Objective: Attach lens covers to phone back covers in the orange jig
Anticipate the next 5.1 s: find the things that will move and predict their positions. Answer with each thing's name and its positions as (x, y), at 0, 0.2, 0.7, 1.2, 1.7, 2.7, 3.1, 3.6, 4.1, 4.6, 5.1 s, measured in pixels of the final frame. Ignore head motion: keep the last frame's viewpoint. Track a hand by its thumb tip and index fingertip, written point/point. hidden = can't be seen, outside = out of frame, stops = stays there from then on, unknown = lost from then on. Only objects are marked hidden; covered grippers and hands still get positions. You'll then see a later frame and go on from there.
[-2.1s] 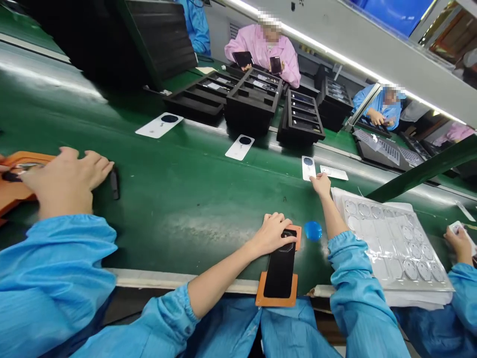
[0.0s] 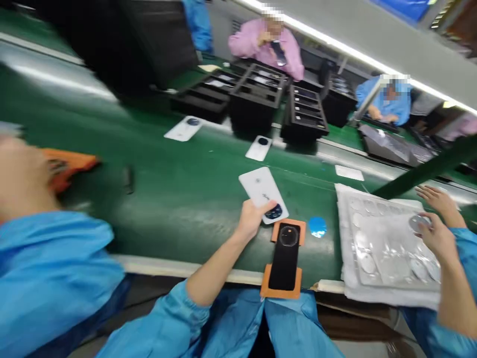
white phone back cover: (263, 194) (263, 193) (260, 189) (277, 202) (278, 205) (272, 196) (268, 200) (288, 254) (285, 258) (284, 261) (285, 257)
round lens cover: hidden (351, 225) (287, 236) (286, 235) (286, 235) (286, 235) (286, 235) hidden hidden hidden hidden
left hand: (275, 203)/(271, 198) (273, 198)/(273, 195) (267, 194)/(270, 191) (282, 206)/(285, 211) (279, 209)/(287, 203) (270, 196)/(276, 196) (274, 213)/(279, 208) (279, 249)/(289, 242) (274, 249)/(284, 243) (270, 257)/(282, 247) (271, 265)/(285, 243)

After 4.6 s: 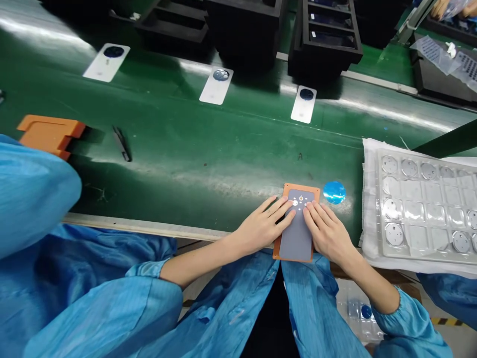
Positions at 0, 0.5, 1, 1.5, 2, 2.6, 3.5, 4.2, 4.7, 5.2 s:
white phone back cover: (298, 226) (299, 223) (341, 216) (344, 219) (357, 207) (339, 176) (415, 85) (397, 118) stops
white phone back cover: (303, 104) (303, 104) (303, 104) (303, 104) (303, 104) (303, 104) (303, 104) (338, 108) (342, 95) (304, 170)
round lens cover: hidden hidden hidden hidden (324, 208) (310, 191) (386, 90) hidden hidden hidden
left hand: (283, 224)/(295, 215) (282, 231)/(297, 212) (327, 231)/(335, 231) (325, 233)/(336, 238) (316, 211)/(312, 209) (305, 200)/(299, 192) (308, 163)/(306, 153) (291, 149)/(290, 158) (290, 149)/(290, 155) (300, 173)/(305, 144)
right hand: (313, 227)/(302, 210) (315, 236)/(301, 222) (341, 217)/(325, 212) (338, 219)/(331, 217) (352, 228)/(355, 212) (312, 205)/(318, 197) (370, 104)/(374, 111) (327, 120)/(356, 105) (345, 101)/(352, 101) (343, 152)/(341, 156)

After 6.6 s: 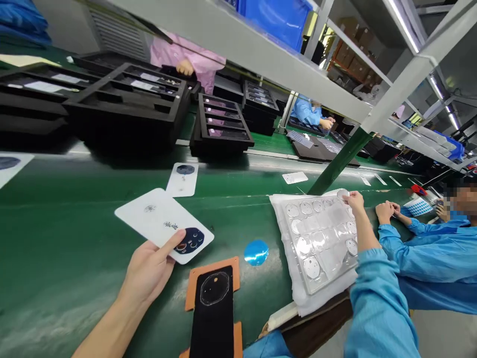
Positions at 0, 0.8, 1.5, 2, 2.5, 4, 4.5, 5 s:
white phone back cover: (164, 225) (171, 231) (198, 239) (207, 241) (202, 229) (219, 320) (217, 326) (220, 323)
round lens cover: (344, 196) (208, 292) (200, 296) (200, 296) (200, 296) hidden hidden hidden
round blue protective film: hidden hidden hidden hidden (232, 231) (253, 257) hidden hidden
left hand: (189, 225)/(186, 222) (193, 235)/(197, 240) (200, 245)/(221, 236) (202, 249)/(218, 231) (200, 236)/(214, 234) (191, 322)/(206, 300) (191, 334)/(206, 310) (190, 347)/(205, 296)
right hand: (361, 186)/(360, 184) (231, 301)/(205, 305) (219, 239)/(218, 242) (219, 240)/(218, 241) (243, 235)/(243, 237) (237, 303)/(218, 296) (238, 317)/(220, 296) (238, 328)/(215, 321)

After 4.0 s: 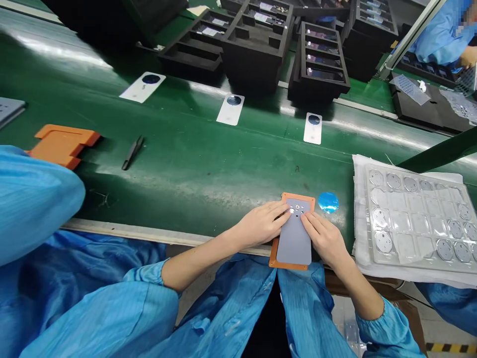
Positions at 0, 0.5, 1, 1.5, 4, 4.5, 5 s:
white phone back cover: (295, 232) (293, 233) (296, 234) (327, 227) (389, 144) stops
white phone back cover: (313, 128) (313, 128) (313, 128) (313, 128) (309, 164) (297, 160) (286, 157)
left hand: (281, 223)/(290, 215) (281, 229)/(289, 221) (280, 236)/(292, 212) (319, 235)/(320, 234) (297, 173)/(298, 175) unknown
right hand: (309, 229)/(298, 216) (307, 238)/(298, 217) (310, 245)/(297, 231) (329, 225)/(313, 221) (369, 184)/(369, 172) unknown

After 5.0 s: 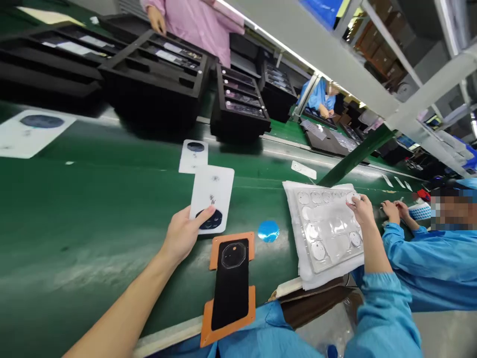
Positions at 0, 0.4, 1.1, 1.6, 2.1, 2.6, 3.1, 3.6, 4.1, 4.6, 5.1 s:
white phone back cover: (211, 199) (214, 197) (217, 193) (231, 206) (238, 212) (245, 217) (208, 193) (244, 276) (240, 276) (240, 280) (239, 286)
round lens cover: (352, 200) (231, 256) (232, 255) (231, 256) (231, 256) (231, 256) (231, 256) hidden hidden hidden hidden
left hand: (216, 205)/(216, 203) (215, 208)/(213, 206) (211, 207)/(215, 203) (224, 214)/(235, 211) (227, 221)/(236, 209) (232, 229)/(239, 210) (202, 199)/(212, 199) (219, 283)/(239, 265) (218, 278)/(233, 264) (216, 279)/(230, 262) (218, 285)/(232, 262)
right hand: (355, 190)/(356, 189) (250, 257)/(238, 253) (237, 268)/(229, 256) (236, 212)/(235, 215) (237, 213)/(236, 214) (240, 213)/(238, 215) (280, 227)/(278, 232) (257, 271)/(246, 263) (250, 272)/(237, 270) (250, 270)/(238, 263) (248, 275)/(235, 261)

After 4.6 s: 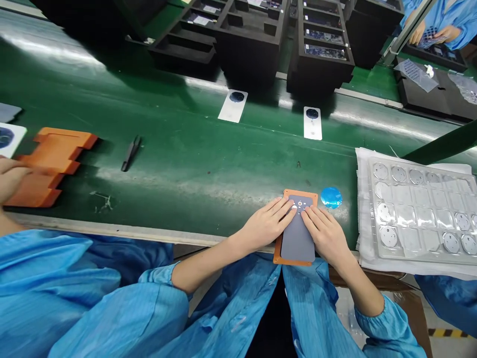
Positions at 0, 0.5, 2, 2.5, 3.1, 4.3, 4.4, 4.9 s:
white phone back cover: (298, 228) (297, 231) (334, 214) (348, 205) (381, 134) stops
white phone back cover: (312, 123) (312, 123) (312, 123) (312, 123) hidden (296, 155) (290, 151) (282, 158)
left hand: (285, 220)/(295, 211) (285, 225)/(296, 212) (322, 229)/(328, 227) (311, 209)/(309, 212) (298, 170)/(300, 170) (303, 175)/(298, 169) (303, 172)/(296, 164) (298, 167)/(291, 162)
right hand: (311, 225)/(301, 215) (308, 228)/(299, 213) (330, 220)/(333, 217) (310, 214)/(313, 208) unknown

